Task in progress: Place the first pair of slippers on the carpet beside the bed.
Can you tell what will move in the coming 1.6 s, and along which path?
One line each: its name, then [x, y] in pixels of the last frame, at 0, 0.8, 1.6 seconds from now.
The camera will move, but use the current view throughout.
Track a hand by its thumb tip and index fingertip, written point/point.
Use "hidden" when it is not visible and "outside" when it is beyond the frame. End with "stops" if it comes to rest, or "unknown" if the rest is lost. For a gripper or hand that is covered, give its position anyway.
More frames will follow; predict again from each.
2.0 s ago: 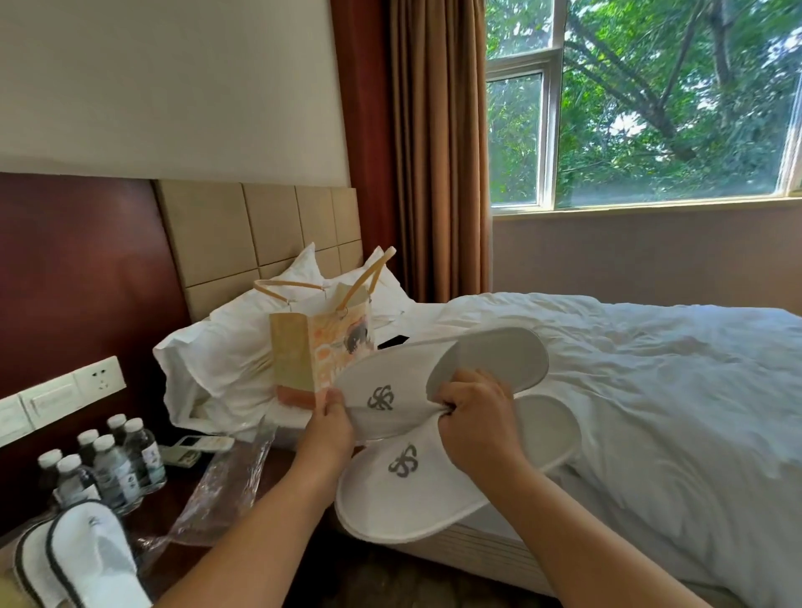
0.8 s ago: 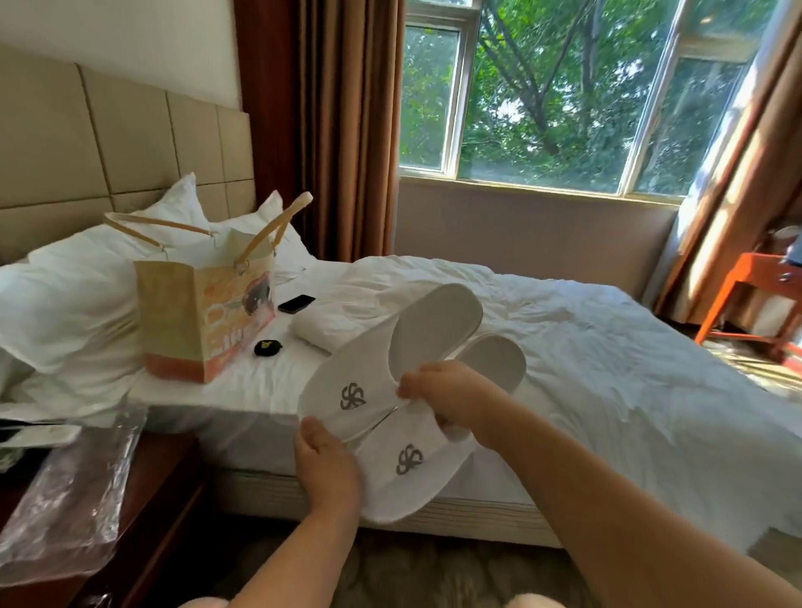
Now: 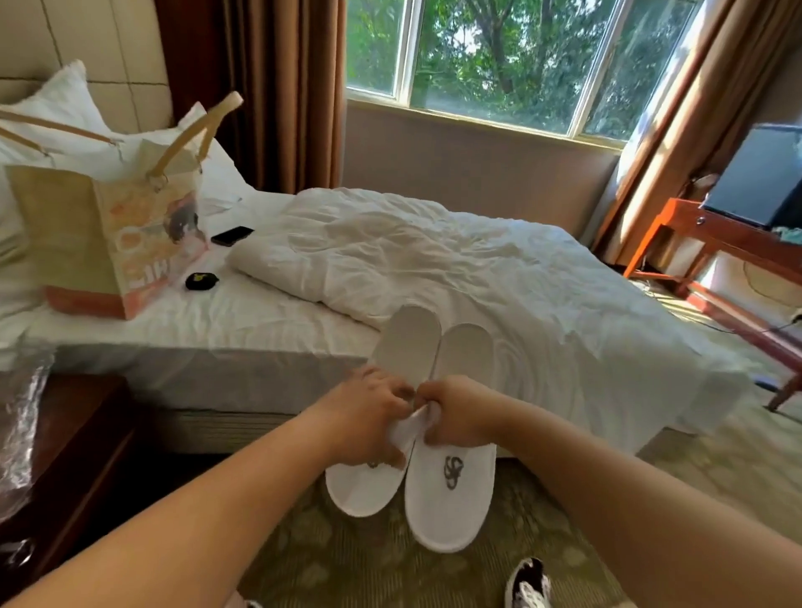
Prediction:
white slipper with white trim: [386, 407] [409, 486] [387, 518]
white slipper with white trim: [455, 445] [458, 490] [425, 525]
left hand: [410, 460]/[419, 408] [420, 500]/[429, 484] [392, 538]/[391, 530]
right hand: [425, 433]/[414, 415] [447, 491]/[421, 477] [415, 532]/[395, 511]

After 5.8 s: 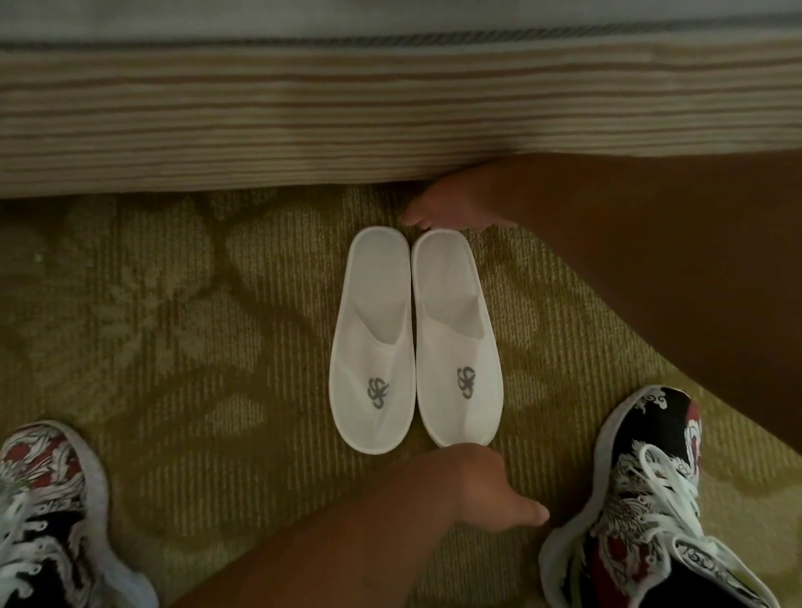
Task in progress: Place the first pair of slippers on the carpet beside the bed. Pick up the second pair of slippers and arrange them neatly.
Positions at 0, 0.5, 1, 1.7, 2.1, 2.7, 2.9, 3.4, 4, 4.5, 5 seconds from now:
white slipper with white trim: [456, 338] [456, 335] [444, 351] [444, 351] [444, 351] hidden hidden hidden hidden hidden hidden
left hand: [549, 506]/[493, 456] [549, 498]/[494, 448] [502, 503]/[448, 437] unknown

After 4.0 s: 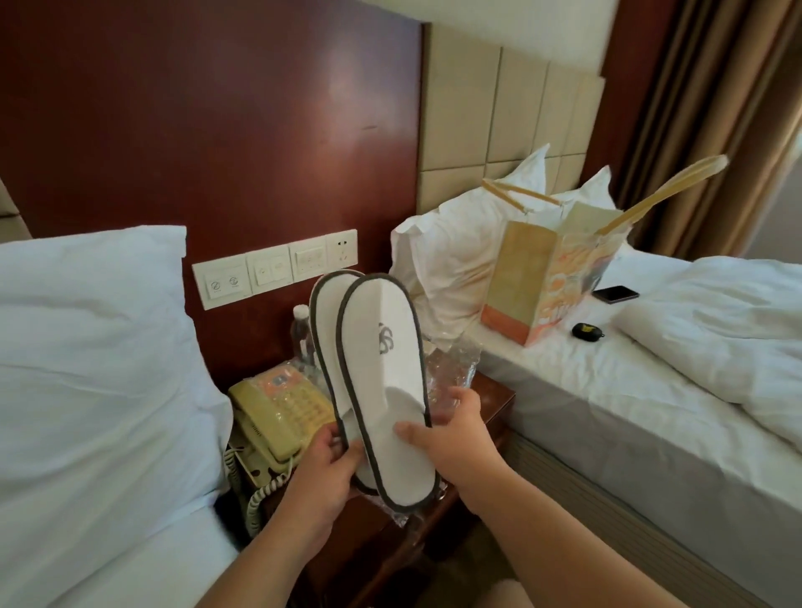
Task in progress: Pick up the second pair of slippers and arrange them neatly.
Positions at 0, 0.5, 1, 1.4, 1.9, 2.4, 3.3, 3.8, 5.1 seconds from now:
white slipper with dark trim: [387, 391] [499, 352] [552, 353] [524, 355] [592, 321] [590, 329] [521, 345] [536, 367] [582, 310]
white slipper with dark trim: [336, 376] [407, 354] [439, 342] [472, 351] [480, 324] [434, 323] [469, 341] [479, 362] [455, 317]
left hand: [363, 436]/[362, 426] [404, 433]/[400, 412] [448, 435]/[440, 410] [537, 409]/[541, 391] [495, 407]/[483, 377] [431, 401]/[429, 378] [535, 395]/[530, 376] [564, 401]/[547, 321] [508, 315]/[518, 216]
right hand: [394, 422]/[438, 387] [520, 388]/[507, 381] [594, 403]/[572, 385] [581, 405]/[557, 392] [596, 421]/[599, 382] [614, 459]/[645, 434] [560, 439]/[546, 389] [580, 398]/[550, 367] [644, 288]/[609, 198]

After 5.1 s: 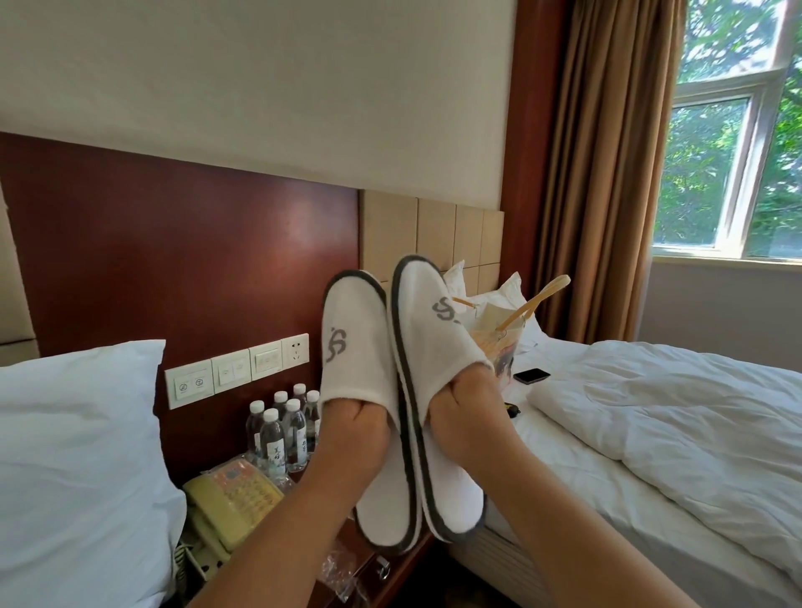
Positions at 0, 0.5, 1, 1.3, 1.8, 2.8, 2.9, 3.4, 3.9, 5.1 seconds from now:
white slipper with dark trim: [439, 391] [459, 402] [478, 411] [467, 413] [477, 413] [516, 445] [532, 451] [642, 400] [602, 383] outside
white slipper with dark trim: [363, 401] [360, 410] [356, 418] [372, 413] [385, 408] [420, 440] [437, 454] [571, 485] [597, 517] outside

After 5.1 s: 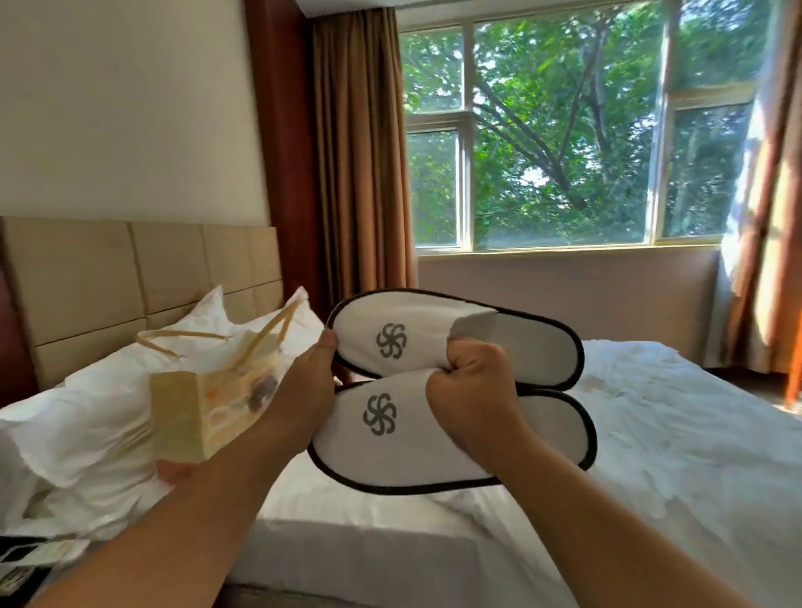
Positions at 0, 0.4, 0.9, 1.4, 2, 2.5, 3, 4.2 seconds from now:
white slipper with dark trim: [454, 338] [520, 247] [631, 79] outside outside outside outside outside
white slipper with dark trim: [445, 435] [518, 303] [615, 109] outside outside outside outside outside
left hand: [325, 324]/[358, 340] [425, 252]/[445, 267] [523, 125]/[543, 144] [704, 18]/[734, 36] outside outside outside outside
right hand: [440, 379]/[434, 384] [519, 267]/[504, 267] [621, 70]/[608, 72] outside outside outside outside outside

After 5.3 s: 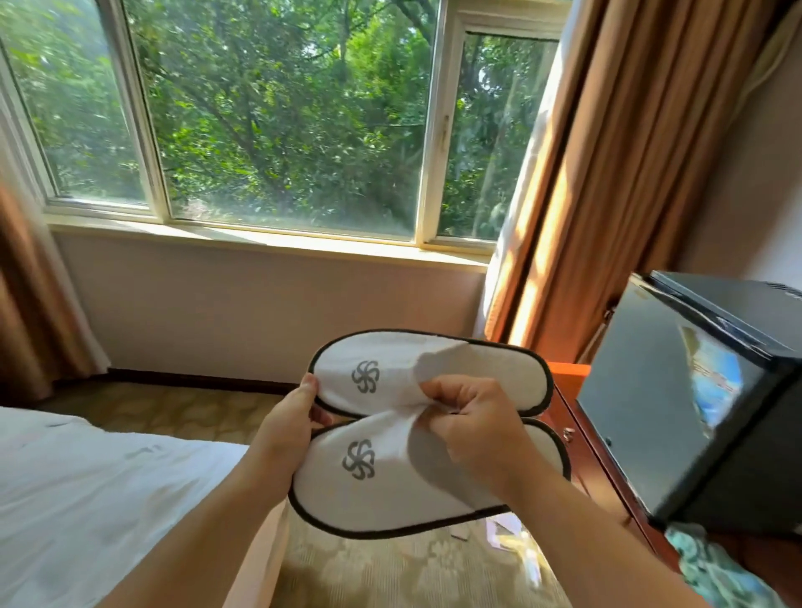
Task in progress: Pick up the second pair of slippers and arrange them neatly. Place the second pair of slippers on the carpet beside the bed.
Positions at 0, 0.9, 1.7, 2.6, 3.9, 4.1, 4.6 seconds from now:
white slipper with dark trim: [429, 374] [377, 258] [285, 242] [204, 272] [200, 353] [211, 385] [222, 447]
white slipper with dark trim: [420, 473] [375, 287] [276, 258] [169, 265] [168, 367] [179, 396] [195, 449]
left hand: [311, 377]/[327, 413] [323, 256]/[330, 276] [240, 226]/[240, 230] [194, 271]/[181, 272] [201, 376]/[178, 378] [211, 409]/[186, 405] [211, 475]/[191, 468]
right hand: [427, 413]/[401, 402] [376, 268]/[373, 256] [279, 240]/[265, 241] [183, 258]/[178, 265] [180, 359]/[185, 354] [196, 391]/[199, 388] [201, 451]/[204, 454]

